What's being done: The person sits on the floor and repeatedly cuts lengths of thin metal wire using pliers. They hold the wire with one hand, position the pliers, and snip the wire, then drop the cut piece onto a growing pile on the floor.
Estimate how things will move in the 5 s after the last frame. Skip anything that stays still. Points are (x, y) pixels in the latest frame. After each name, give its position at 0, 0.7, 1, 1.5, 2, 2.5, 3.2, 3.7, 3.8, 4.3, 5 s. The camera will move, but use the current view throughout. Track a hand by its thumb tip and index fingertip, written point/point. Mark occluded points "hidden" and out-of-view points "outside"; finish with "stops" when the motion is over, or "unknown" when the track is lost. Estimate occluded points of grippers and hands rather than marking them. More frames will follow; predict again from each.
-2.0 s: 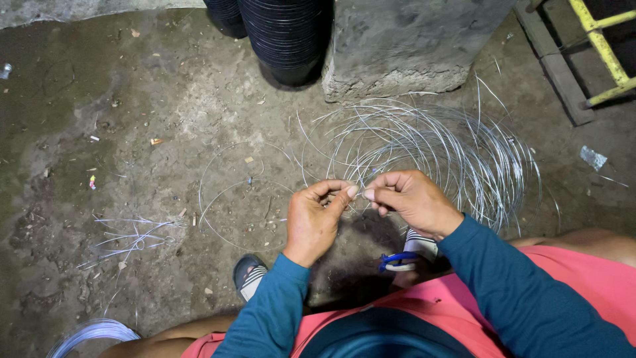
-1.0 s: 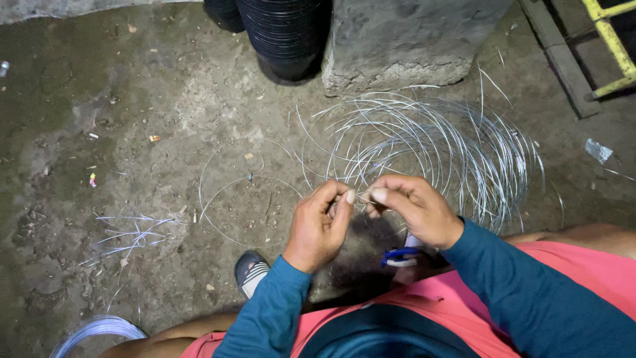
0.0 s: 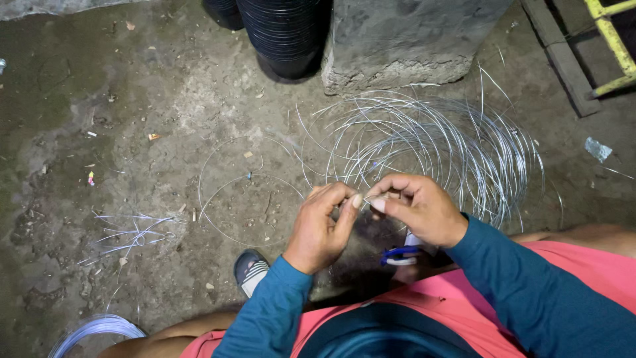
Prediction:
thin twisted wire strands: (364, 200) (359, 213) (359, 207) (377, 195) (501, 102) (338, 174) (314, 185) (344, 185) (346, 182) (286, 169) (272, 152)
left hand: (356, 203)/(353, 203) (357, 219)/(360, 227) (350, 212)/(343, 186) (365, 206)/(364, 209) (291, 195)/(290, 195) (318, 190)/(319, 184) (308, 188)/(307, 182) (342, 188)/(339, 170) (341, 184)/(339, 173) (245, 157)/(250, 148) (247, 151)/(255, 142)
right hand: (374, 203)/(367, 201) (372, 231)/(370, 221) (367, 218)/(371, 209) (391, 189)/(406, 198) (536, 75)/(556, 104) (360, 173)/(354, 177) (358, 187)/(356, 184) (353, 178)/(350, 169) (352, 170)/(349, 155) (339, 216)/(334, 209) (375, 173)/(366, 155)

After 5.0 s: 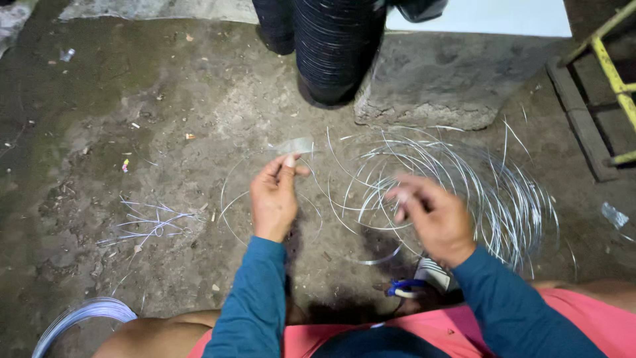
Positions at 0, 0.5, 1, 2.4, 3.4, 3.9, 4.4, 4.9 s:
thin twisted wire strands: (313, 164) (333, 205) (371, 193) (351, 203) (343, 189) (346, 186) (371, 158) (386, 199)
left hand: (290, 159)/(298, 153) (320, 169)/(328, 158) (364, 200)/(368, 197) (352, 187)/(356, 188) (243, 154)/(244, 153) (240, 154)/(244, 155) (298, 172)/(279, 162) (390, 212)/(384, 199)
right hand: (406, 197)/(398, 179) (367, 238)/(354, 230) (377, 205)/(374, 186) (357, 225)/(352, 217) (428, 208)/(430, 201) (436, 208)/(438, 202) (418, 186)/(418, 186) (402, 206)/(400, 206)

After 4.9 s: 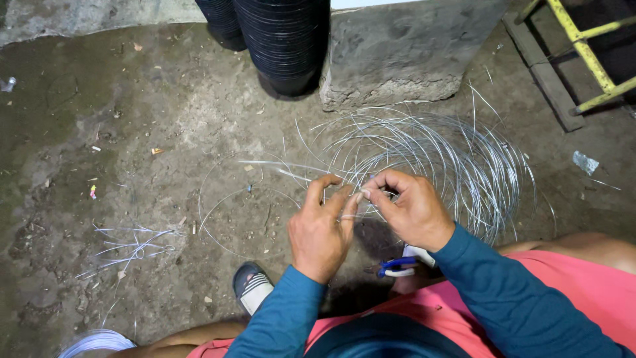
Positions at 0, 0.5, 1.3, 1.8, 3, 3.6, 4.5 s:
thin twisted wire strands: (353, 189) (349, 200) (351, 196) (352, 211) (351, 217) (354, 210) (355, 208)
left hand: (356, 203)/(349, 190) (351, 200)/(353, 196) (348, 200)/(347, 198) (346, 214)/(343, 212) (347, 218)/(348, 227) (349, 209)/(345, 209) (347, 217)/(351, 205)
right hand: (370, 193)/(369, 193) (364, 203)/(362, 203) (362, 200)/(359, 204) (364, 213)/(366, 211) (366, 236)/(359, 224) (364, 209)/(359, 214) (363, 207)/(364, 205)

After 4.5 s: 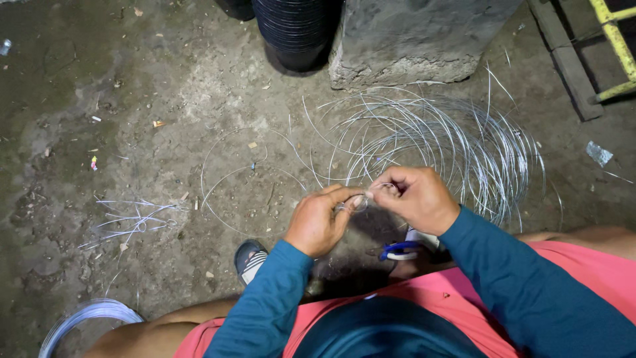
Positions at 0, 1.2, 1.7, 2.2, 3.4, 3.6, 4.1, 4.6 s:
thin twisted wire strands: (365, 195) (378, 194) (297, 186) (190, 172) (192, 194) (267, 192) (315, 207) (261, 166)
curved wire strand with blue bit: (250, 166) (250, 166) (250, 166) (282, 176) (257, 142) (274, 129) (411, 100) (350, 154)
left hand: (356, 205)/(361, 192) (275, 217)/(288, 198) (271, 206)/(265, 177) (188, 174)/(186, 161) (192, 191)/(192, 183) (267, 201)/(272, 204) (304, 213)/(306, 213) (245, 160)/(261, 167)
right hand: (373, 195)/(374, 192) (483, 135)/(481, 143) (318, 189)/(320, 192) (299, 199)/(299, 193) (284, 162)/(277, 166) (279, 149)/(270, 150) (400, 31)/(383, 20) (389, 149)/(371, 142)

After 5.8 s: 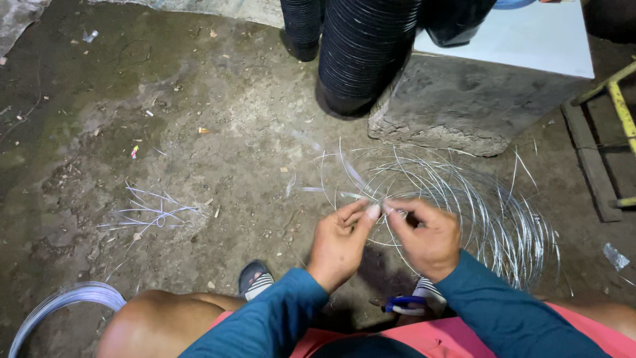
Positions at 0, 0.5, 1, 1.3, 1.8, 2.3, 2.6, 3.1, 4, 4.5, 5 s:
thin twisted wire strands: (368, 199) (338, 188) (324, 200) (322, 198) (319, 202) (310, 203) (313, 203) (309, 194) (321, 200) (362, 215) (380, 237)
curved wire strand with blue bit: (368, 194) (345, 192) (330, 204) (322, 198) (319, 202) (310, 203) (313, 203) (309, 194) (321, 200) (362, 215) (380, 237)
left hand: (376, 209)/(371, 196) (323, 172)/(331, 163) (281, 149)/(290, 134) (268, 149)/(270, 126) (252, 148)/(263, 134) (240, 155)/(253, 147) (242, 156)/(253, 147) (243, 152)/(255, 146) (254, 157)/(264, 151) (362, 225)/(365, 203) (370, 248)/(372, 239)
right hand: (391, 212)/(389, 201) (379, 228)/(375, 221) (384, 234)/(379, 235) (389, 236)/(384, 241) (390, 243)/(387, 249) (391, 246)/(385, 250) (393, 247)/(391, 252) (391, 237)/(387, 239) (387, 225)/(385, 224) (390, 222)/(387, 222) (395, 239)/(392, 242)

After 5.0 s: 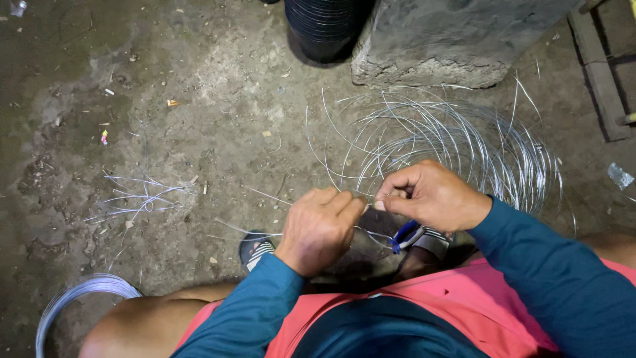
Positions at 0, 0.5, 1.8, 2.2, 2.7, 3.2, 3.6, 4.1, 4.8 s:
thin twisted wire strands: (368, 204) (377, 205) (372, 202) (381, 208) (374, 196) (354, 194) (364, 199) (356, 197) (361, 203)
curved wire strand with blue bit: (368, 204) (377, 205) (372, 202) (381, 208) (374, 196) (354, 194) (364, 199) (356, 197) (361, 203)
left hand: (356, 218)/(358, 208) (363, 221)/(369, 211) (364, 210)/(365, 200) (366, 231)/(378, 209) (358, 207)/(360, 201) (350, 191)/(353, 186) (358, 210)/(359, 200) (351, 201)/(352, 193) (356, 207)/(356, 200)
right hand: (384, 204)/(381, 206) (389, 200)/(398, 214) (386, 209)/(381, 198) (388, 212)/(386, 217) (404, 188)/(388, 189) (369, 205)/(366, 193) (381, 209)/(388, 203) (369, 226)/(364, 219) (371, 218)/(363, 213)

